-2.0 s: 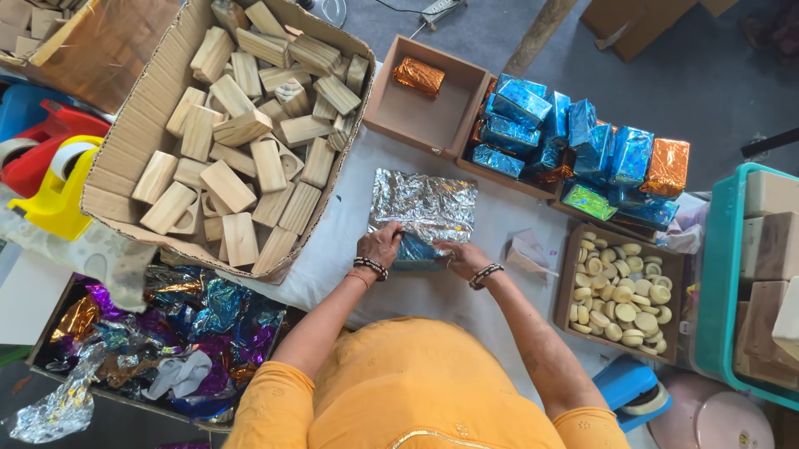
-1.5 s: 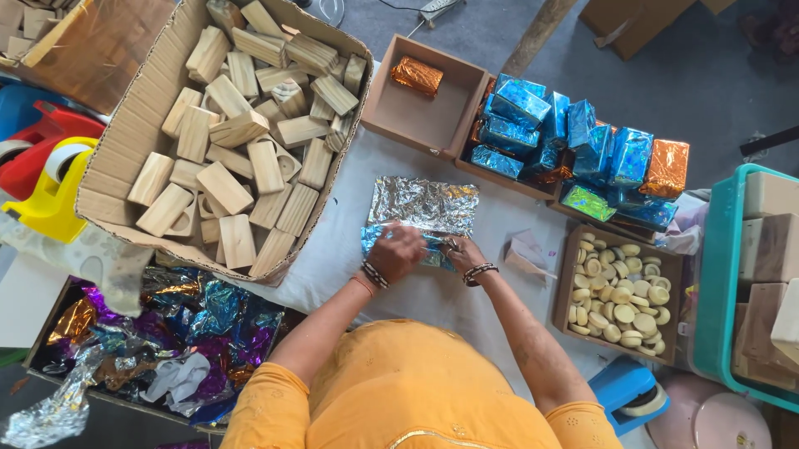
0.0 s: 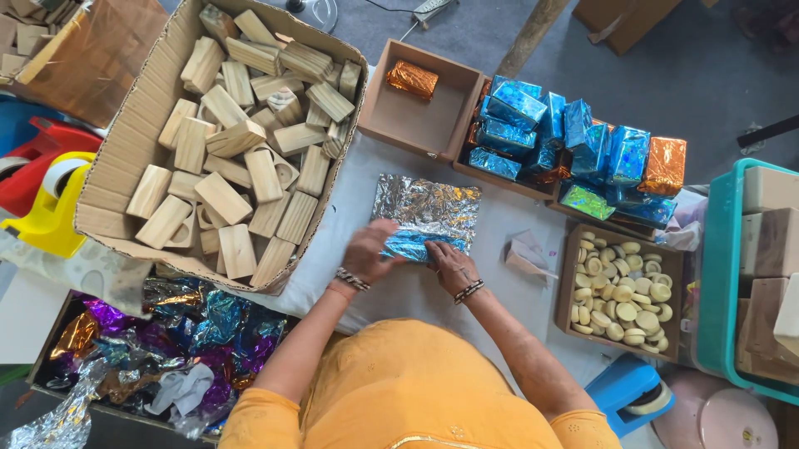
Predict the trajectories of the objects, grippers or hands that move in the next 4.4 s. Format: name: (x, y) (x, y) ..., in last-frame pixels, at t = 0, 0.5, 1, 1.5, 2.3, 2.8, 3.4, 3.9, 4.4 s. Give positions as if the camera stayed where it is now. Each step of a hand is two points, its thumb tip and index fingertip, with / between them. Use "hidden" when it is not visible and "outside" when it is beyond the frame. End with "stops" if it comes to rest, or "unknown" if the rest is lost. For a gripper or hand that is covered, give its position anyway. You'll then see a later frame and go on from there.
blue and silver foil wrapper: (424, 224) (426, 227) (431, 224) (429, 234) (426, 243) (428, 254) (423, 252) (423, 243) (426, 259)
left hand: (392, 247)/(390, 223) (388, 252)/(387, 232) (412, 262)/(421, 236) (408, 260)/(415, 244) (412, 254)/(415, 238) (414, 251)/(413, 242) (411, 249)/(412, 239) (413, 247)/(416, 235) (411, 256)/(414, 249)
right hand: (430, 264)/(426, 242) (433, 256)/(430, 240) (438, 246)/(432, 230) (437, 265)/(430, 249) (438, 260)/(431, 245) (440, 261)/(431, 248) (437, 256)/(433, 244) (439, 254)/(432, 240) (437, 263)/(431, 251)

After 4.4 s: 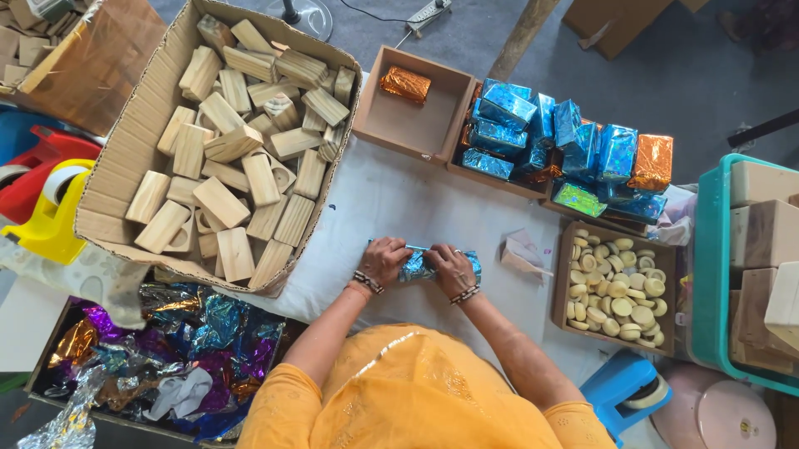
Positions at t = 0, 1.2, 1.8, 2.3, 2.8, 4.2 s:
blue and silver foil wrapper: (421, 263) (418, 249) (422, 250) (422, 251) (424, 246) (427, 245)
right hand: (432, 267)/(425, 254) (442, 265)/(425, 247) (439, 275)/(430, 264) (508, 421)/(512, 411) outside (688, 401)/(683, 400)

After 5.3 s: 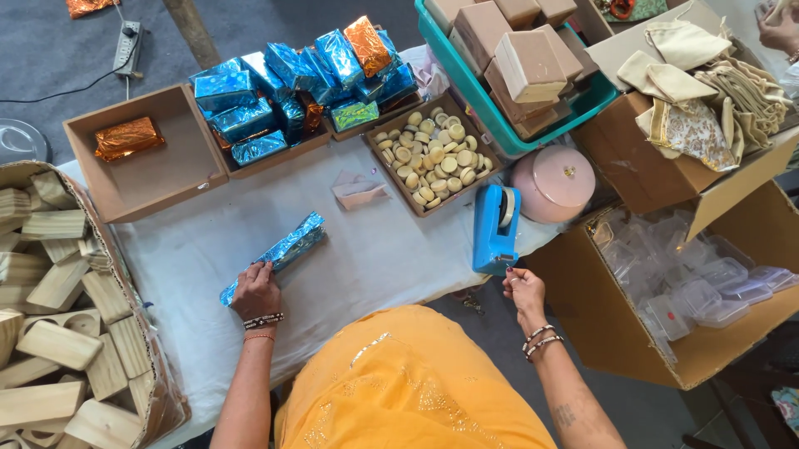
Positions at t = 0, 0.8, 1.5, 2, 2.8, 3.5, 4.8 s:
blue and silver foil wrapper: (276, 257) (285, 257) (283, 259) (280, 260) (308, 249) (302, 266) (304, 273)
left hand: (269, 267)/(268, 264) (278, 273)/(279, 265) (274, 272)/(275, 252) (276, 277)/(276, 257) (304, 273)/(292, 248) (299, 264)/(295, 255) (304, 277)/(298, 265)
right hand: (508, 269)/(507, 274) (352, 265)/(352, 267) (291, 256)/(302, 264) (321, 273)/(334, 274) (321, 253)/(318, 240) (313, 260)/(307, 250) (319, 270)/(307, 257)

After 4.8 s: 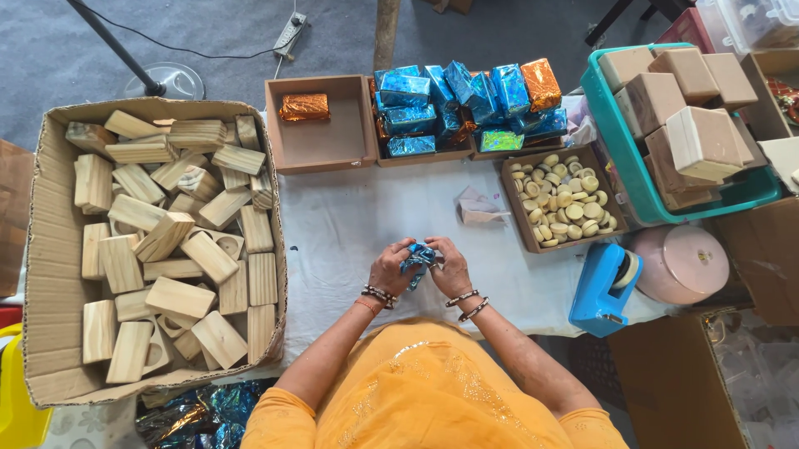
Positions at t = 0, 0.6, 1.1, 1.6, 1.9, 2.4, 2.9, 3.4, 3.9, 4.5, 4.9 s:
blue and silver foil wrapper: (418, 261) (418, 262) (415, 259) (414, 261) (416, 265) (415, 266) (416, 265) (412, 268) (416, 265) (434, 251) (429, 231)
right hand: (431, 262)/(426, 247) (431, 262)/(425, 252) (429, 271)/(423, 259) (431, 276)/(424, 265) (427, 280)/(428, 265) (422, 270)/(420, 247) (426, 276)/(425, 245) (422, 275)/(419, 249) (424, 270)/(425, 249) (437, 258)/(443, 249) (426, 251)/(446, 239)

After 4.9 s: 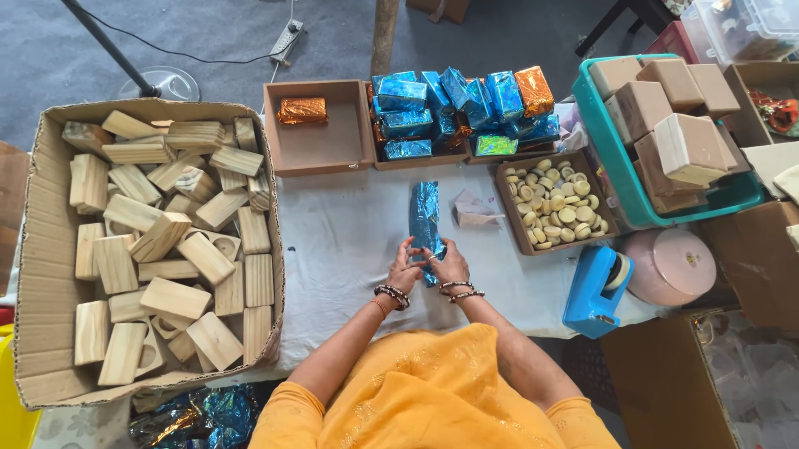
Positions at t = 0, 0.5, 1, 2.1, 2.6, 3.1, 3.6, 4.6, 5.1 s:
blue and silver foil wrapper: (426, 231) (407, 255) (410, 261) (411, 272) (408, 272) (411, 274) (417, 271) (411, 274) (409, 273)
left hand: (417, 266)/(410, 237) (401, 248)/(400, 238) (410, 257)/(406, 241) (406, 271)/(403, 253) (410, 273)/(400, 252) (411, 276)/(399, 251) (411, 276)/(409, 272) (410, 275)/(397, 253) (410, 275)/(394, 254)
right hand: (423, 251)/(442, 239) (420, 271)/(416, 253) (417, 257)/(415, 245) (426, 277)/(418, 265) (426, 285)/(416, 269) (420, 272)/(423, 246) (421, 271)/(429, 251) (421, 281)/(422, 276) (425, 289)/(418, 278)

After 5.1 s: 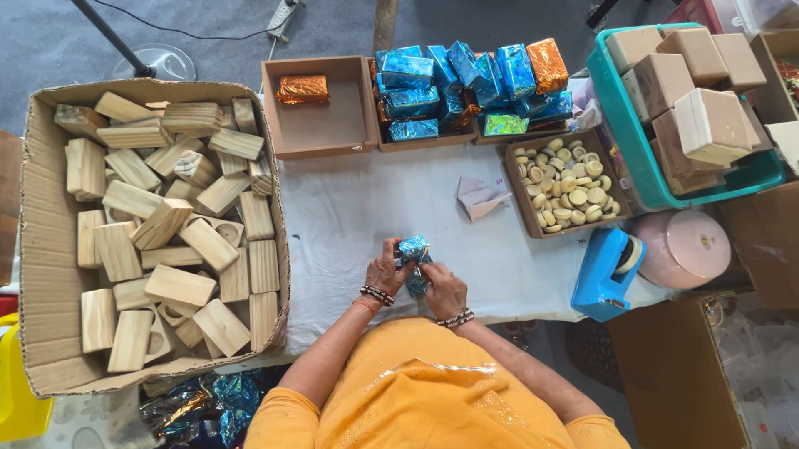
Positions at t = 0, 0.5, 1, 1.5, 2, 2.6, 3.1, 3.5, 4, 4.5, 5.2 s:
right hand: (430, 277)/(423, 266) (425, 269)/(425, 237) (422, 270)/(424, 234) (422, 259)/(424, 236) (447, 258)/(452, 239) (618, 286)/(616, 291) (632, 282)/(627, 288) (613, 310)/(609, 314) (562, 310)/(563, 308) (421, 256)/(425, 259) (419, 257)/(433, 259)

